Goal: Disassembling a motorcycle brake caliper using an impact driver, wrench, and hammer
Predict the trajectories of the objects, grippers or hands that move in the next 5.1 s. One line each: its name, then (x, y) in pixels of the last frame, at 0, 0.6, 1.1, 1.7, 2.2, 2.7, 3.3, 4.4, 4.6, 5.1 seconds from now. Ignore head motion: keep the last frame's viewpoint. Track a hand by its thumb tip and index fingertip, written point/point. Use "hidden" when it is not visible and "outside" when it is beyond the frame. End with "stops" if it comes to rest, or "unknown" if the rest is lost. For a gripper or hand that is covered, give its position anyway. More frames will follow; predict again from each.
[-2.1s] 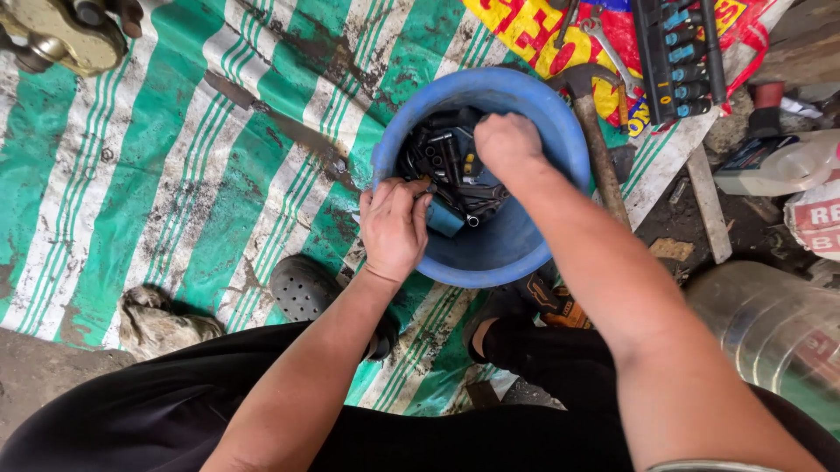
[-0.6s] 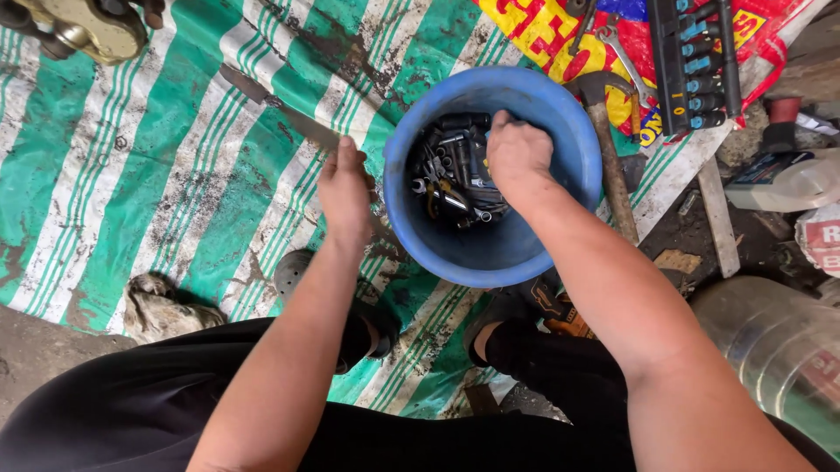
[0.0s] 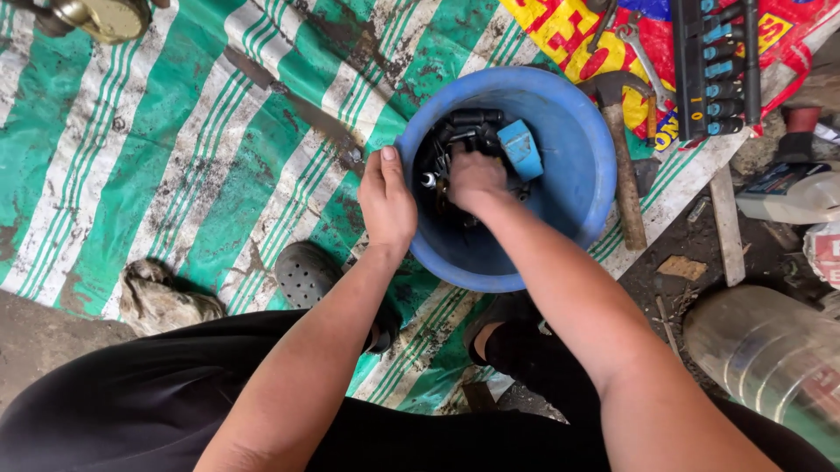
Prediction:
small light blue box: (520, 149) (503, 142) (506, 140) (509, 148) stops
right hand: (456, 190)/(462, 157) (520, 141)/(525, 142) (520, 156)/(522, 164) (486, 199)/(486, 201) (463, 171)/(464, 175) (479, 173)/(477, 171) (487, 175)/(487, 175) (457, 149)/(456, 147) (482, 157)/(489, 150) (493, 128)/(492, 124)

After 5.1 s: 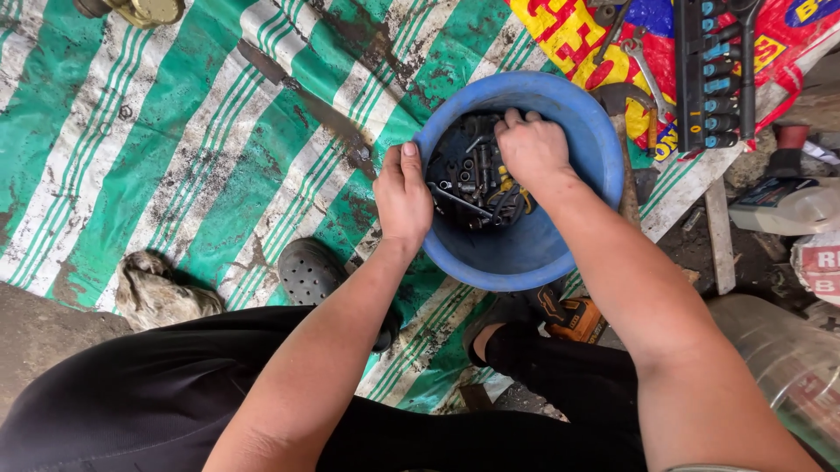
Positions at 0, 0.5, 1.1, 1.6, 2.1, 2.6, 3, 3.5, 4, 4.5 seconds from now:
dark metal driver bit: hidden hidden hidden hidden (460, 182) (454, 165) (464, 159) (559, 133) outside (591, 251)
silver socket bit: hidden hidden hidden hidden hidden hidden hidden hidden (416, 40) (461, 272)
left hand: (408, 143)/(423, 157) (408, 142)/(423, 155) (408, 141)/(424, 156) (408, 142)/(424, 156) (412, 141)/(425, 156) (451, 160)/(426, 157) (461, 158)/(425, 156) (412, 136)/(417, 142) (444, 77)/(458, 23) (447, 292)/(479, 222)
right hand: (505, 129)/(504, 125) (473, 171)/(475, 181) (461, 178)/(463, 180) (493, 154)/(488, 158) (469, 186)/(465, 177) (467, 169)/(454, 160) (471, 162)/(458, 159) (565, 140)/(559, 135) outside (614, 262)/(599, 233)

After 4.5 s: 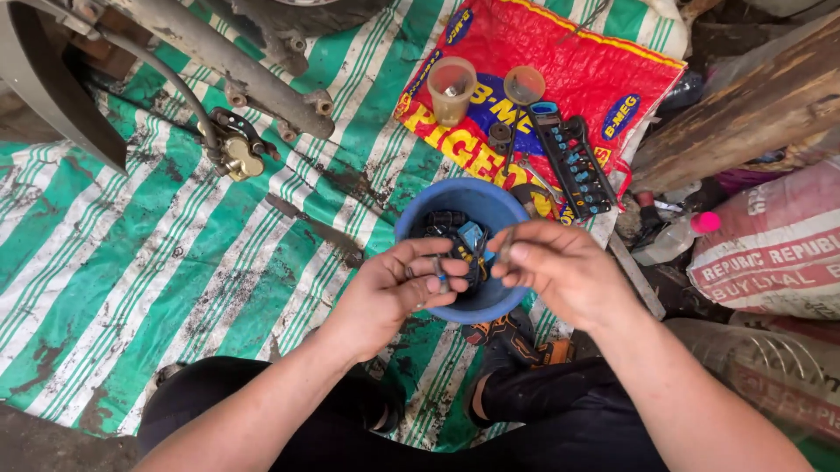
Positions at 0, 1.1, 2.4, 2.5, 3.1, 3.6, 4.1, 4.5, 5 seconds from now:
dark metal driver bit: (505, 249) hidden (504, 248) (492, 256) (482, 269) (470, 271) (470, 271) (471, 271) (470, 278)
silver socket bit: (440, 273) hidden (461, 251) (456, 258) (458, 273) (457, 273) (457, 274) stops
left hand: (434, 282)/(444, 245) (438, 321)/(446, 314) (452, 268)/(461, 256) (446, 270)/(460, 261) (447, 272)/(463, 264) (445, 273)/(461, 265) (444, 274)/(459, 264) stops
right hand: (519, 253)/(505, 238) (527, 173)/(527, 164) (475, 289)/(461, 238) (487, 294)/(462, 233) (499, 281)/(482, 256) (491, 284)/(478, 268) (490, 280)/(476, 267) (491, 281)/(480, 267) (488, 287)/(475, 276)

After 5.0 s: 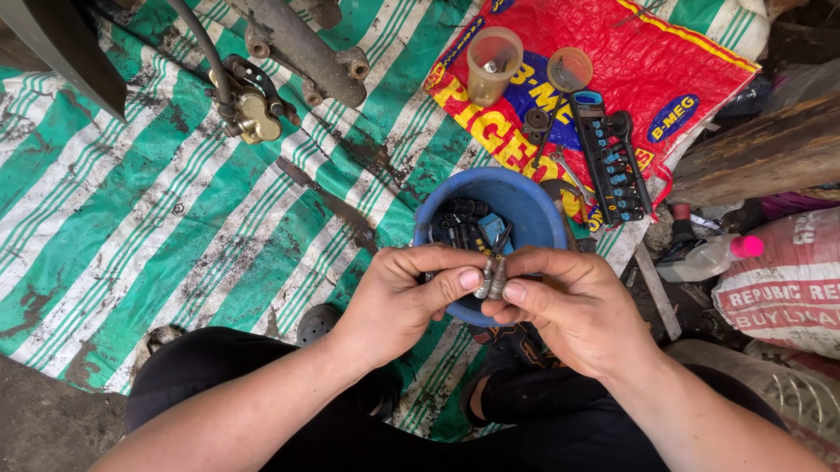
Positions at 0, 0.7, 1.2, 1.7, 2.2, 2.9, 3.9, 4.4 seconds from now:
dark metal driver bit: (497, 278) (497, 289) (505, 296) (499, 300) (500, 298) (661, 167) (787, 153) (708, 151)
silver socket bit: (484, 279) (487, 291) (474, 293) (458, 299) (455, 298) (409, 242) (568, 157) hidden
left hand: (473, 278)/(487, 267) (482, 295)/(490, 288) (463, 302)/(481, 286) (461, 313)/(484, 295) (460, 311)/(481, 294) (406, 215)/(423, 228) (559, 131)/(584, 140) (514, 206)/(479, 193)
right hand: (517, 290)/(503, 275) (509, 306)/(502, 291) (524, 309)/(524, 289) (526, 308)/(521, 291) (523, 307)/(520, 290) (688, 179)/(698, 158) (823, 147)/(807, 142) (738, 153)/(729, 145)

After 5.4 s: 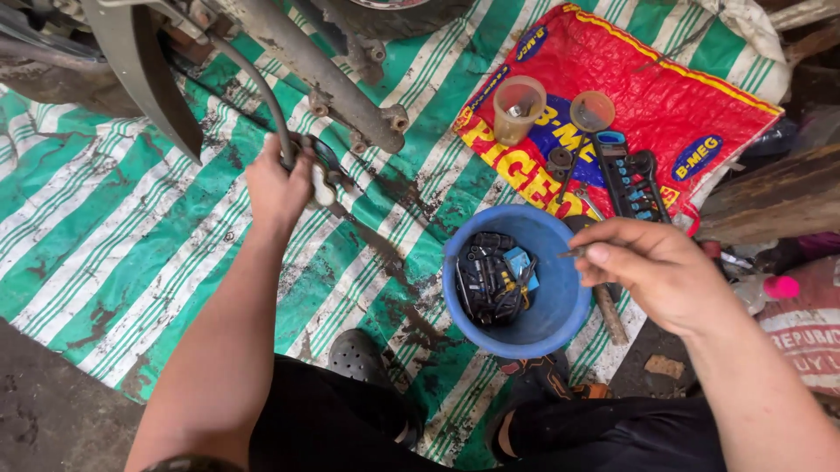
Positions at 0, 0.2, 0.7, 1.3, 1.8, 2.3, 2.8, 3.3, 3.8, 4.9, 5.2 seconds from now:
gold brake caliper: (312, 173) (347, 204) (322, 194) (312, 225) (339, 223) (349, 223) (352, 232) (359, 224) (355, 205) (381, 211) (363, 190)
dark metal driver bit: (575, 252) (541, 243) (400, 255) (374, 301) (363, 310) (349, 309) (349, 309) (370, 296) (406, 259) (433, 246) (421, 225)
left hand: (307, 154)/(301, 145) (350, 164)/(348, 165) (298, 141)/(366, 125) (245, 202)/(349, 143) (330, 159)/(369, 155) (333, 162)/(384, 153) (338, 169)/(389, 159) (342, 166)/(403, 160) (324, 150)/(396, 147) (333, 151)/(385, 157) (337, 173)/(365, 132)
right hand: (598, 251)/(575, 242) (553, 257)/(540, 230) (414, 279)/(411, 251) (384, 316)/(385, 292) (375, 317)/(372, 296) (372, 314)/(362, 304) (360, 320)/(360, 306) (381, 308)/(386, 290) (435, 286)/(433, 246) (447, 252)/(441, 220) (659, 248)/(650, 232)

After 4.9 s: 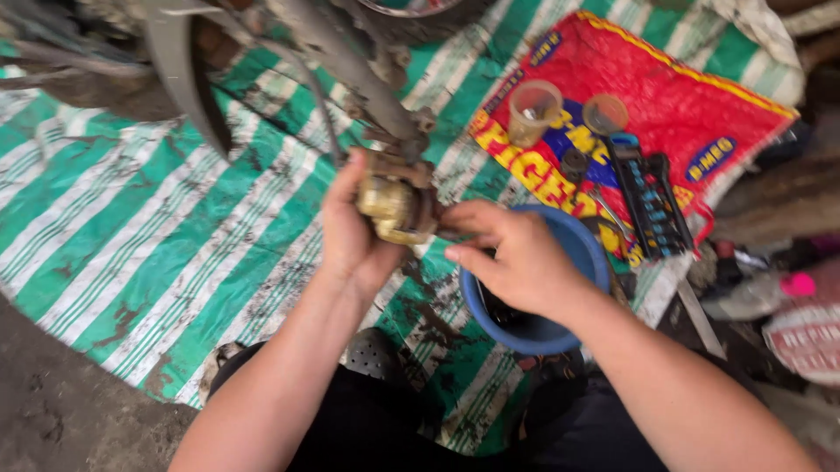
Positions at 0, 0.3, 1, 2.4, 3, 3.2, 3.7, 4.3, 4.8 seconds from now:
gold brake caliper: (396, 203) (383, 181) (342, 172) (379, 201) (379, 200) (368, 202) (364, 197) (359, 192) (341, 183)
wooden-handled claw hammer: (608, 256) (608, 256) (593, 240) (637, 293) (571, 307) (567, 303) (588, 294) (659, 243) (622, 254)
dark metal driver bit: (449, 236) (438, 215) (384, 206) (445, 239) (448, 238) (438, 241) (434, 235) (426, 228) (399, 218)
left hand: (350, 144)/(399, 149) (358, 164)/(382, 125) (328, 155)/(358, 138) (347, 163)/(400, 145) (346, 158)/(398, 143) (340, 160)/(389, 144) (337, 158)/(388, 141) (324, 155)/(389, 148) (319, 154)/(353, 138)
right hand: (464, 242)/(456, 210) (666, 234)/(657, 218) (590, 284)/(601, 273) (589, 370)/(583, 335) (547, 381)/(550, 346) (540, 382)/(539, 345) (547, 360)/(548, 329) (622, 276)/(644, 279) (620, 284)/(636, 270)

